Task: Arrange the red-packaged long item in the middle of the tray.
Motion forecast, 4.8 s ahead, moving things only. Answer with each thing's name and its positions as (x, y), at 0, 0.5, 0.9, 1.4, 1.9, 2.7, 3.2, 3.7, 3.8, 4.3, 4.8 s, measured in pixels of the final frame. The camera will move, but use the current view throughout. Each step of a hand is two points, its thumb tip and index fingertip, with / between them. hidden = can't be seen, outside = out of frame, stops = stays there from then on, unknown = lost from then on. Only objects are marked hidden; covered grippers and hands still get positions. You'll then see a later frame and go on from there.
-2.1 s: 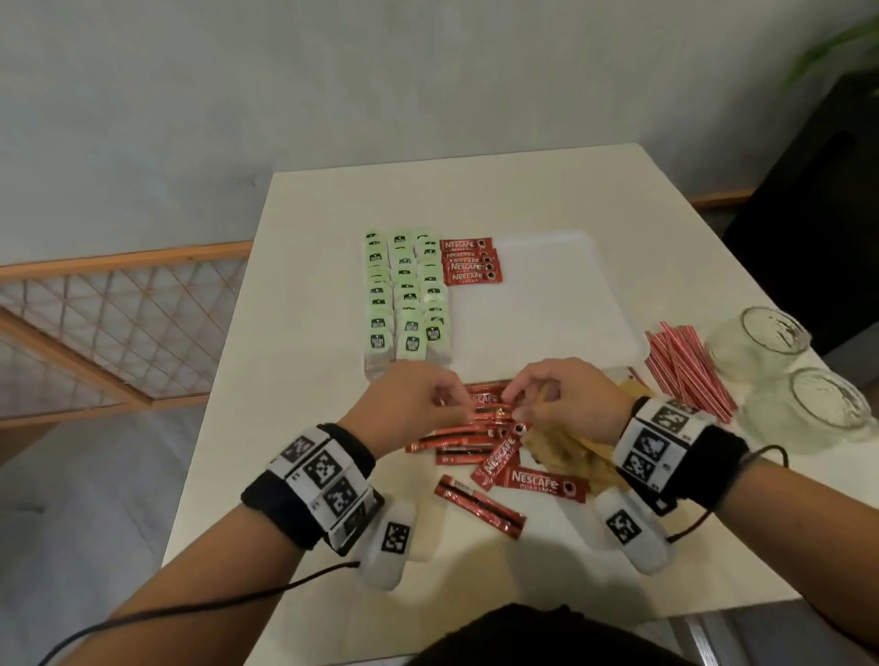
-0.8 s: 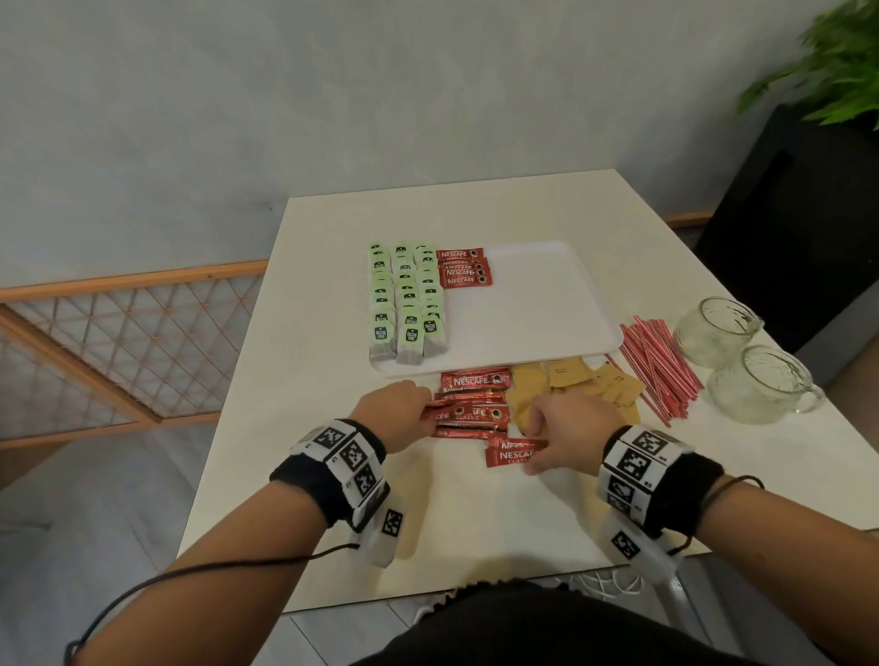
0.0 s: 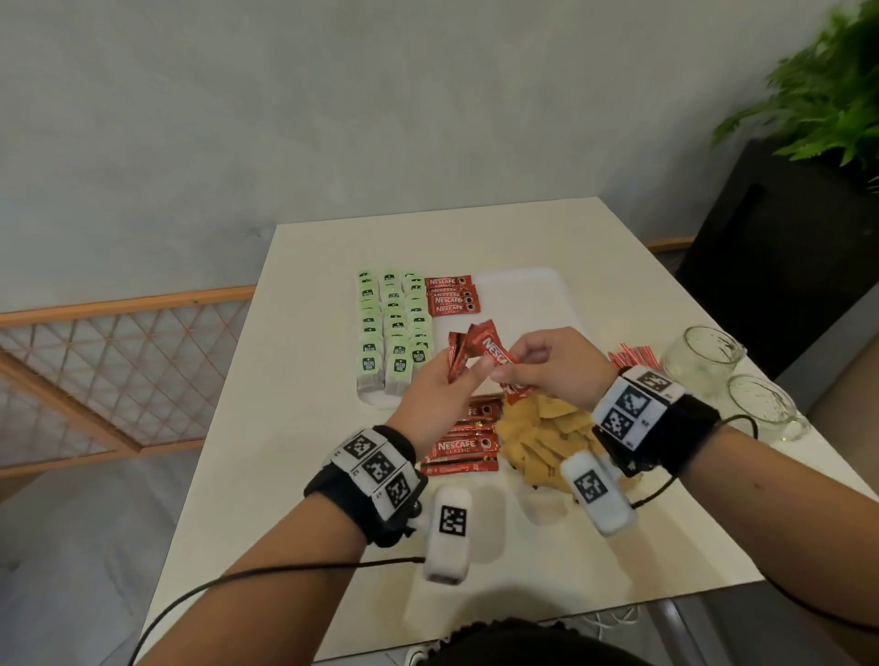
red Nescafe sachet: (497, 356) (488, 318) (474, 306) (455, 296) (464, 326) hidden hidden hidden hidden (457, 312) (457, 312)
red Nescafe sachet: (477, 341) (449, 335) (441, 296) (416, 288) (396, 287) (444, 305) (463, 296) (488, 301) (493, 294) (466, 286) (462, 330)
red Nescafe sachet: (460, 353) (433, 306) (430, 290) (405, 280) (385, 274) (426, 295) (423, 292) (427, 261) (441, 259) (430, 264) (381, 275)
red Nescafe sachet: (453, 350) (423, 304) (422, 291) (398, 284) (377, 277) (419, 299) (414, 295) (417, 270) (430, 266) (415, 272) (365, 278)
left hand: (492, 355)/(486, 370) (455, 297)/(458, 312) (464, 297)/(464, 299) (433, 282)/(432, 282) (399, 275)/(408, 279) (445, 302)/(435, 322) (449, 302)/(446, 313) (463, 267)/(456, 270) (472, 266)/(465, 268) (448, 276)/(440, 287) (377, 283)/(388, 292)
right hand: (490, 376)/(507, 376) (487, 327)/(492, 332) (471, 309)/(477, 315) (476, 296)/(468, 297) (482, 320)/(492, 317) (455, 284)/(457, 294) (482, 285)/(482, 292) (472, 274)/(477, 281) (469, 284)/(473, 295) (486, 284)/(482, 289) (486, 330)/(489, 334)

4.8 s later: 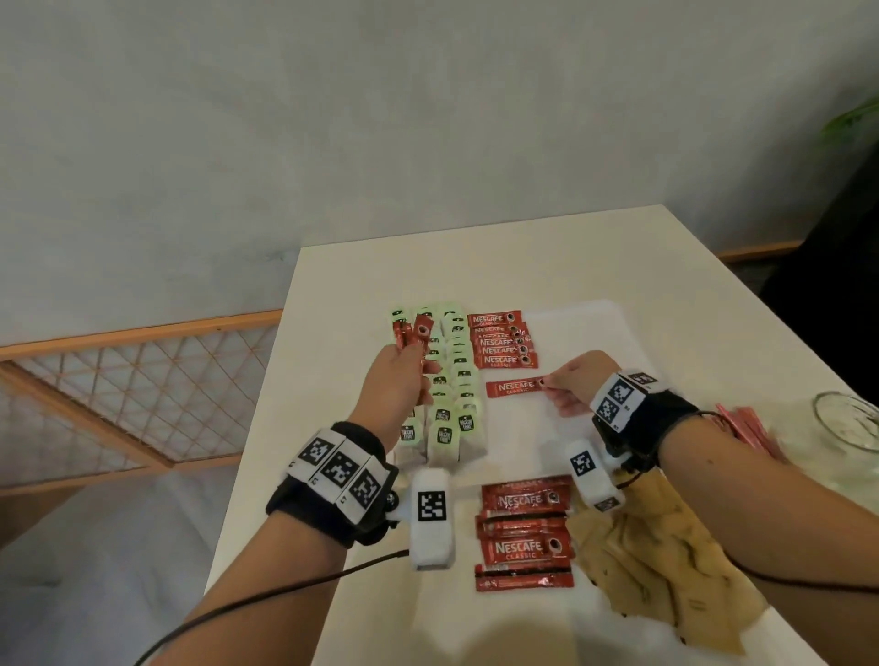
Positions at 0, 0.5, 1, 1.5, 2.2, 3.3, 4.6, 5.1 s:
red Nescafe sachet: (516, 387) (508, 367) stops
red Nescafe sachet: (422, 334) (433, 339) (498, 353) (524, 362) (528, 395) hidden (511, 373) (511, 373)
red Nescafe sachet: (402, 335) (406, 335) (461, 336) (487, 352) (449, 346) (499, 374) (528, 398) (509, 383)
left hand: (417, 341)/(429, 349) (426, 337)/(430, 347) (492, 332)/(495, 353) (526, 357)/(521, 381) (433, 352)/(472, 369) (494, 376)/(512, 362) (474, 376)/(484, 366) (446, 362)/(461, 354)
right hand: (544, 385)/(549, 392) (532, 364)/(537, 372) (528, 334)/(531, 348) (537, 357)/(538, 356) (557, 385)/(560, 388) (518, 337)/(516, 366) (559, 389)/(562, 389) (537, 377)/(547, 376)

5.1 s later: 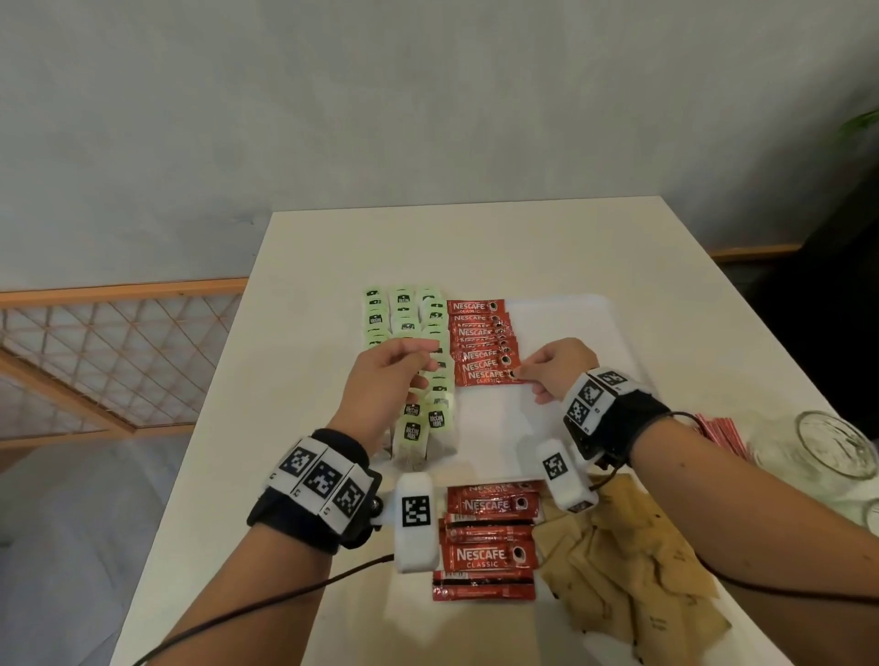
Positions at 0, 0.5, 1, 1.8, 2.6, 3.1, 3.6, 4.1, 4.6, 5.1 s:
red Nescafe sachet: (492, 504) (492, 504) (492, 504) (545, 478) (535, 442) (529, 417) (512, 411) (487, 384) stops
red Nescafe sachet: (489, 555) (489, 555) (504, 551) (489, 499) (466, 419) (468, 403) (399, 375) (409, 376) (490, 415) (535, 441)
red Nescafe sachet: (486, 531) (486, 531) (507, 536) (497, 509) (458, 416) (461, 401) (391, 373) (390, 378) (473, 407) (497, 424)
red Nescafe sachet: (483, 589) (483, 589) (509, 574) (502, 538) (454, 422) (457, 403) (386, 372) (384, 379) (465, 402) (490, 419)
red Nescafe sachet: hidden hidden hidden (499, 528) (449, 421) (452, 402) (382, 370) (380, 379) (459, 400) (483, 419)
left hand: (419, 353)/(436, 345) (464, 457)/(470, 441) (508, 585)/(492, 526) (479, 544)/(472, 518) (509, 440)/(499, 453) (499, 418)/(491, 435) (413, 393)/(415, 407) (413, 386)/(417, 399) (500, 444)/(492, 437) (525, 449)/(517, 454)
right hand: (516, 372)/(527, 372) (509, 451)/(514, 439) (515, 570)/(508, 546) (580, 482)/(577, 512) (566, 439)/(561, 470) (528, 421)/(542, 427) (538, 401)/(541, 406) (511, 381)/(527, 371) (526, 382)/(514, 402) (562, 420)/(556, 430)

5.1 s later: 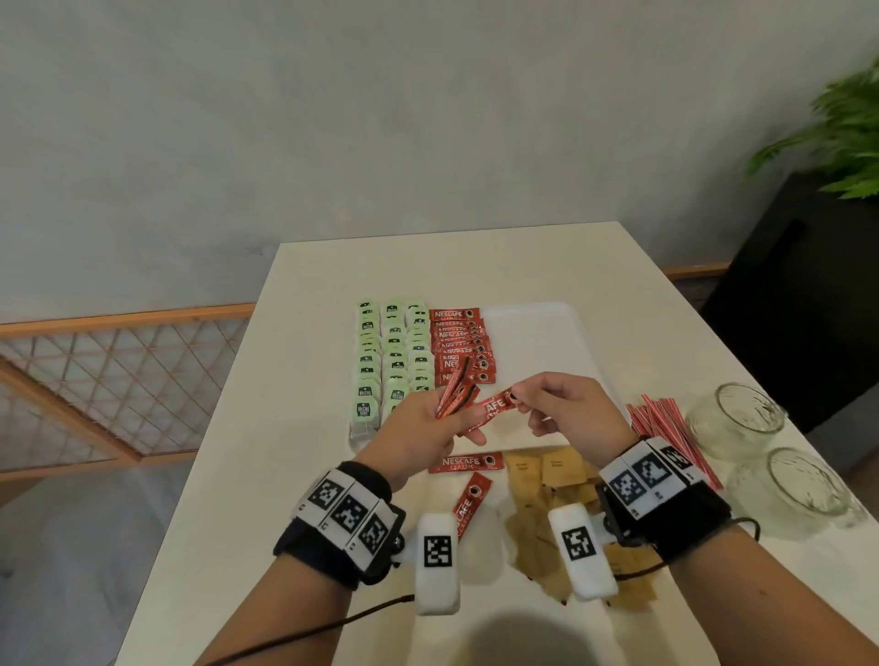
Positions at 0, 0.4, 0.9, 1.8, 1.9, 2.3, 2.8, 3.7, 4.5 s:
red Nescafe sachet: (493, 405) (485, 413) (478, 406) (465, 391) stops
red Nescafe sachet: (463, 394) (444, 400) (444, 395) (394, 369) (385, 366) (439, 414) (478, 406) (480, 411) (468, 399)
red Nescafe sachet: (455, 386) (437, 394) (437, 385) (384, 360) (380, 358) (426, 379) (454, 393) (438, 402) (399, 370)
red Nescafe sachet: (449, 386) (431, 393) (432, 383) (379, 359) (376, 356) (422, 379) (450, 393) (434, 402) (394, 369)
left hand: (483, 408)/(478, 414) (464, 409)/(467, 418) (462, 405)/(466, 422) (399, 376)/(403, 380) (392, 379)/(403, 379) (453, 395)/(462, 400) (484, 398)/(485, 403) (460, 401)/(462, 412) (415, 373)/(419, 385)
right hand: (514, 387)/(510, 396) (497, 410)/(496, 411) (501, 402)/(503, 404) (493, 380)/(507, 376) (491, 380)/(506, 376) (484, 366)/(484, 379) (498, 399)/(491, 398) (511, 406)/(509, 408) (492, 390)/(509, 384)

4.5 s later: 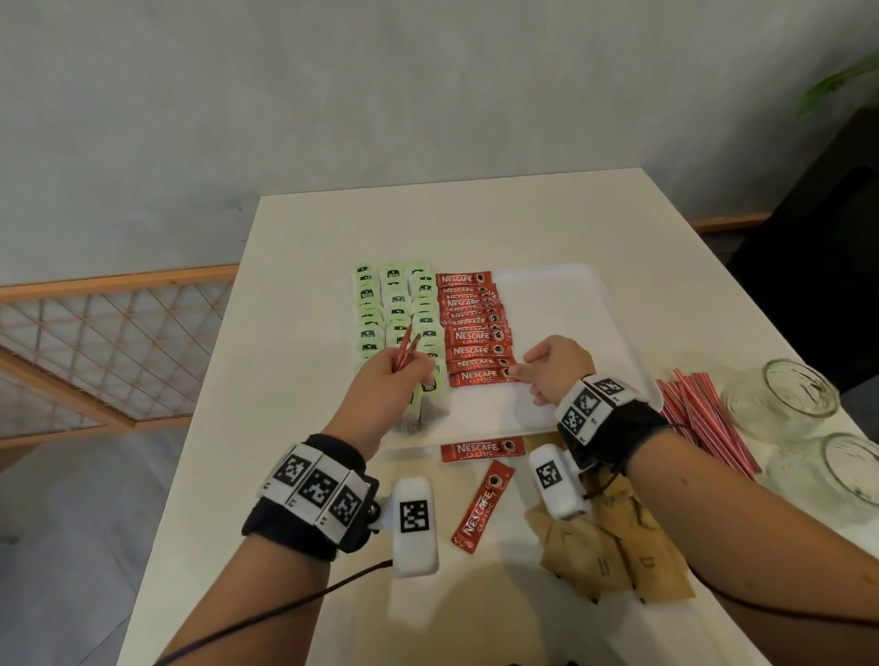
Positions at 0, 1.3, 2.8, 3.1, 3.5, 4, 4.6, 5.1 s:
red Nescafe sachet: (408, 350) (505, 408) (486, 394) stops
red Nescafe sachet: (402, 349) (458, 393) (440, 378) (479, 387) (479, 383) (477, 387) (497, 416) (483, 405)
left hand: (426, 353)/(430, 367) (489, 394)/(486, 414) (452, 376)/(435, 383) (484, 399)/(470, 392) (464, 390)/(460, 388) (463, 392)/(461, 380) (418, 383)/(422, 373) (478, 432)/(462, 435)
right hand: (509, 366)/(528, 360) (507, 400)/(508, 398) (512, 342)/(522, 366) (503, 372)/(494, 362) (491, 367)/(489, 379) (496, 388)/(490, 377) (520, 406)/(526, 407) (508, 398)/(515, 390)

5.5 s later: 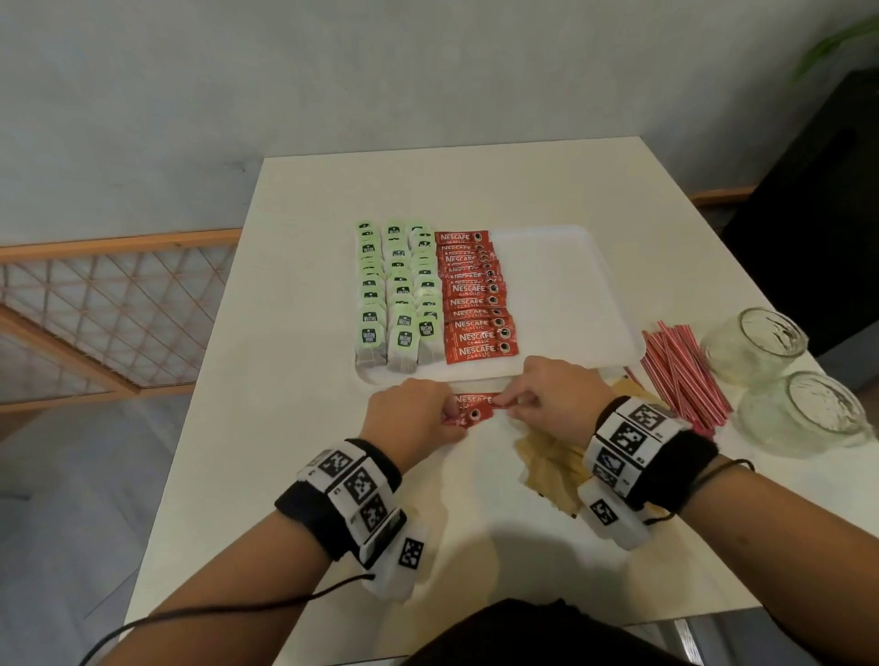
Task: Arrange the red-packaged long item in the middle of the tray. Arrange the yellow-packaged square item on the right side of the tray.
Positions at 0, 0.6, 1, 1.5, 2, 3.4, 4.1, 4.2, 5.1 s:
red Nescafe sachet: (479, 400) (471, 406) (473, 416) (481, 345) (482, 362) (490, 363) stops
red Nescafe sachet: (470, 415) (424, 392) (434, 397) (421, 332) (415, 305) (485, 363) (500, 375) stops
yellow square packet: hidden hidden hidden hidden hidden hidden (576, 389) (576, 389) (610, 398)
left hand: (471, 425)/(453, 412) (430, 408)/(434, 398) (457, 407)/(443, 420) (447, 336)/(445, 347) (413, 319)/(427, 326) (462, 348)/(460, 341) (486, 360)/(490, 353) (505, 377)/(507, 369) (611, 412)/(595, 393)
right hand: (502, 407)/(493, 399) (491, 427)/(493, 413) (483, 428)/(485, 419) (509, 333)/(505, 332) (511, 360)/(527, 345) (510, 353)/(512, 356) (563, 337)/(567, 326) (582, 357)/(585, 345) (593, 423)/(600, 419)

